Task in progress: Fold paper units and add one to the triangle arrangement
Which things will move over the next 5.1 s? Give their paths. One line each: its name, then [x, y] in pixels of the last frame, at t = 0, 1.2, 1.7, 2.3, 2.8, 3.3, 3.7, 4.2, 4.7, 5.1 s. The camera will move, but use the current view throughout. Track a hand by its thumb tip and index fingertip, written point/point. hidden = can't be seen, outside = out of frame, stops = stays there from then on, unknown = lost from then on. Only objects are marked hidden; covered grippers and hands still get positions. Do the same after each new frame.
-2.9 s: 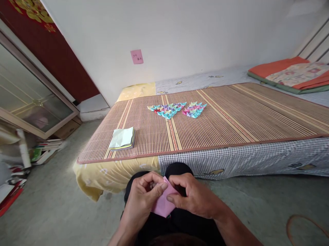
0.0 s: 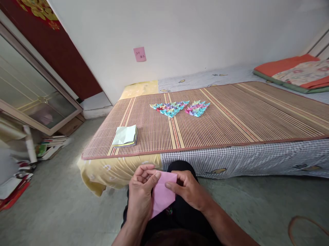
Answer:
pink origami paper: [163, 193] [168, 194] [169, 198] [164, 192] [160, 184] [165, 185] [162, 191] [174, 162] [172, 171] [171, 172]
left hand: [160, 171]/[151, 167] [165, 171]/[158, 166] [167, 176]/[164, 179] [161, 171]/[158, 177] [155, 167]/[152, 172] [158, 168]/[156, 174] [159, 170]/[155, 176] [165, 169]/[164, 169] [161, 165]/[160, 168] [159, 162]/[159, 168]
right hand: [164, 185]/[171, 191] [165, 175]/[174, 182] [168, 177]/[177, 184] [166, 182]/[171, 186] [172, 176]/[175, 184] [178, 167]/[171, 159] [172, 181]/[161, 174] [170, 169]/[167, 170] [166, 174]/[166, 179] [164, 181]/[163, 177]

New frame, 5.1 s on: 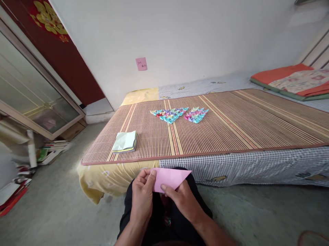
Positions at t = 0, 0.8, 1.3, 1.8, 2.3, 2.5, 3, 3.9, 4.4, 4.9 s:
pink origami paper: [169, 179] [170, 198] [176, 200] [169, 198] [178, 197] [177, 197] [176, 199] stops
left hand: [157, 169]/[157, 175] [169, 179]/[162, 188] [173, 182]/[167, 188] [173, 179]/[168, 186] [169, 178]/[164, 187] [170, 178]/[164, 188] [173, 181]/[166, 190] [175, 185]/[170, 193] [176, 185]/[174, 192] [180, 187]/[176, 192]
right hand: [162, 188]/[161, 184] [183, 203]/[176, 203] [179, 211]/[176, 206] [172, 196]/[176, 201] [189, 181]/[181, 181] [192, 193]/[184, 191] [189, 199]/[185, 202] [181, 190]/[186, 197] [182, 187]/[183, 193] [181, 185]/[184, 192]

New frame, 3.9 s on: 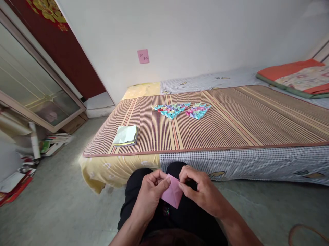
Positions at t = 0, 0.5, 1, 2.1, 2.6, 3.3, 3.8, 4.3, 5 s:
pink origami paper: [173, 192] [173, 191] [174, 191] [176, 196] [176, 197] [175, 197] [175, 198] [177, 199] [170, 188]
left hand: [174, 177]/[169, 185] [175, 178]/[172, 184] [179, 180]/[175, 184] [178, 179]/[173, 188] [177, 180]/[174, 189] [176, 179]/[173, 188] [176, 178]/[173, 188] [181, 182]/[172, 192] [167, 172]/[164, 181]
right hand: [180, 182]/[185, 188] [181, 179]/[182, 185] [180, 177]/[182, 184] [177, 180]/[180, 187] [176, 179]/[180, 188] [177, 179]/[181, 188] [177, 179]/[181, 188] [175, 176]/[177, 183] [172, 176]/[178, 184]

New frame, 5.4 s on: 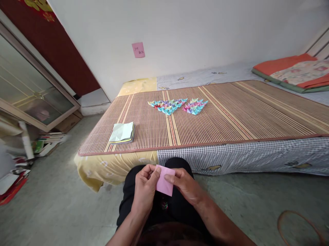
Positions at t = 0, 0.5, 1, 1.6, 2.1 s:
pink origami paper: [165, 180] [164, 173] [162, 173] [165, 177] [166, 178]
right hand: [164, 175]/[165, 184] [167, 178]/[171, 184] [165, 180]/[176, 185] [170, 176]/[170, 176] [172, 174]/[174, 177]

